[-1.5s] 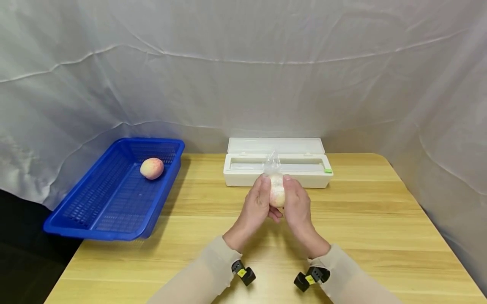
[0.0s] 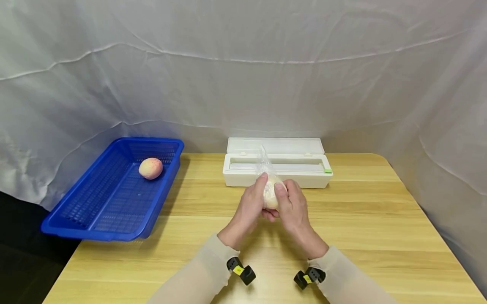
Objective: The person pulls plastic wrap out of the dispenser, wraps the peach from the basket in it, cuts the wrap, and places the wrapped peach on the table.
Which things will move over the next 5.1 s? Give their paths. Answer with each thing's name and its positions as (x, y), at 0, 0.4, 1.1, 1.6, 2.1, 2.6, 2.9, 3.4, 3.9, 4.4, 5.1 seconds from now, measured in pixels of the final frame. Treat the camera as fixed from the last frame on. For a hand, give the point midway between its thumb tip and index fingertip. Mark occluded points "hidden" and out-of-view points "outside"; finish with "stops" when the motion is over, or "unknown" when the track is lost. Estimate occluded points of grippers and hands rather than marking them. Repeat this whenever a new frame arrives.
peach wrapped in clear plastic: (273, 194) (272, 193) (276, 195) (276, 190) (277, 189) (278, 188) (278, 194) (268, 195) (263, 197) (266, 200) (268, 205)
left hand: (273, 183) (272, 183) (272, 184) (268, 183) (269, 183) (267, 180) (274, 188) (269, 192) (267, 195) (269, 197) (275, 204)
right hand: (280, 186) (279, 185) (280, 184) (280, 178) (282, 175) (292, 179) (290, 186) (303, 174) (304, 167) (303, 168) (295, 169)

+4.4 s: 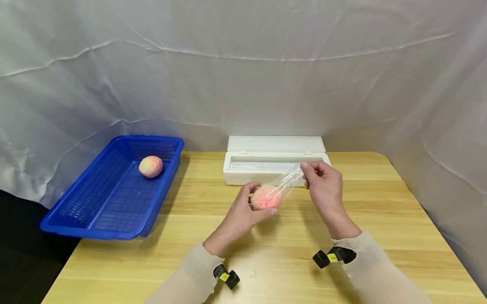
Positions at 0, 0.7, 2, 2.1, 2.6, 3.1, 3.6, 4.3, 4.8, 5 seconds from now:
peach wrapped in clear plastic: (266, 198) (268, 204) (269, 202) (272, 204) (272, 202) (274, 203) (272, 209) (265, 208) stops
left hand: (270, 196) (275, 202) (277, 200) (280, 204) (280, 201) (281, 203) (278, 192) (270, 191) (267, 187) (266, 188)
right hand: (303, 167) (295, 168) (284, 172) (282, 176) (285, 173) (276, 184) (276, 181) (278, 181) (281, 176) (274, 191)

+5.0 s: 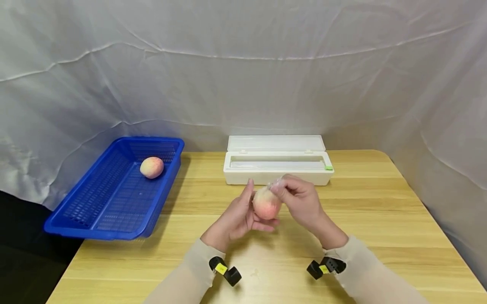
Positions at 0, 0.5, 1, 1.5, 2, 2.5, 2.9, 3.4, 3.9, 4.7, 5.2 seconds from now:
peach wrapped in clear plastic: (266, 203) (259, 200) (262, 214) (264, 210) (265, 198) (270, 200) (269, 197) (271, 200) (272, 200) (274, 201) (269, 199)
left hand: (266, 187) (260, 188) (267, 199) (274, 199) (271, 196) (276, 193) (274, 185) (272, 184) (269, 182) (275, 185) (272, 187)
right hand: (274, 189) (269, 218) (269, 196) (271, 196) (267, 191) (277, 188) (277, 182) (276, 178) (275, 183) (272, 180) (271, 181)

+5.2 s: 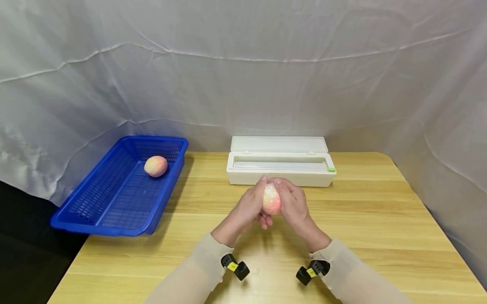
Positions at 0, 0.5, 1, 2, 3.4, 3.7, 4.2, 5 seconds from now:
peach wrapped in clear plastic: (272, 199) (268, 199) (268, 199) (267, 198) (268, 183) stops

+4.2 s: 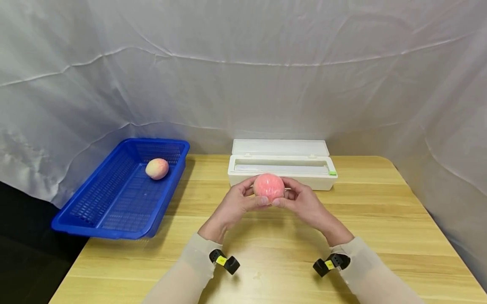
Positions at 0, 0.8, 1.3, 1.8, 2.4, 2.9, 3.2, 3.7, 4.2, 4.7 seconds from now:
peach wrapped in clear plastic: (269, 188) (269, 189) (270, 194) (270, 194) (274, 202) (286, 207) (301, 206) (343, 208) (360, 207) (364, 207)
left hand: (269, 188) (270, 188) (271, 193) (271, 193) (259, 196) (254, 209) (253, 210) (251, 210) (250, 209) (247, 209)
right hand: (275, 189) (273, 188) (270, 191) (270, 193) (275, 200) (289, 204) (304, 203) (344, 204) (362, 205) (367, 204)

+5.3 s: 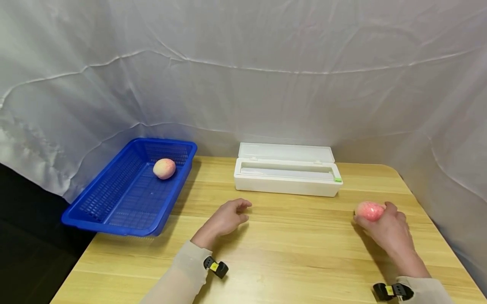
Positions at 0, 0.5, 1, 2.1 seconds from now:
left hand: (251, 209) (239, 188) (247, 166) unknown
right hand: (374, 209) (364, 192) (331, 178) unknown

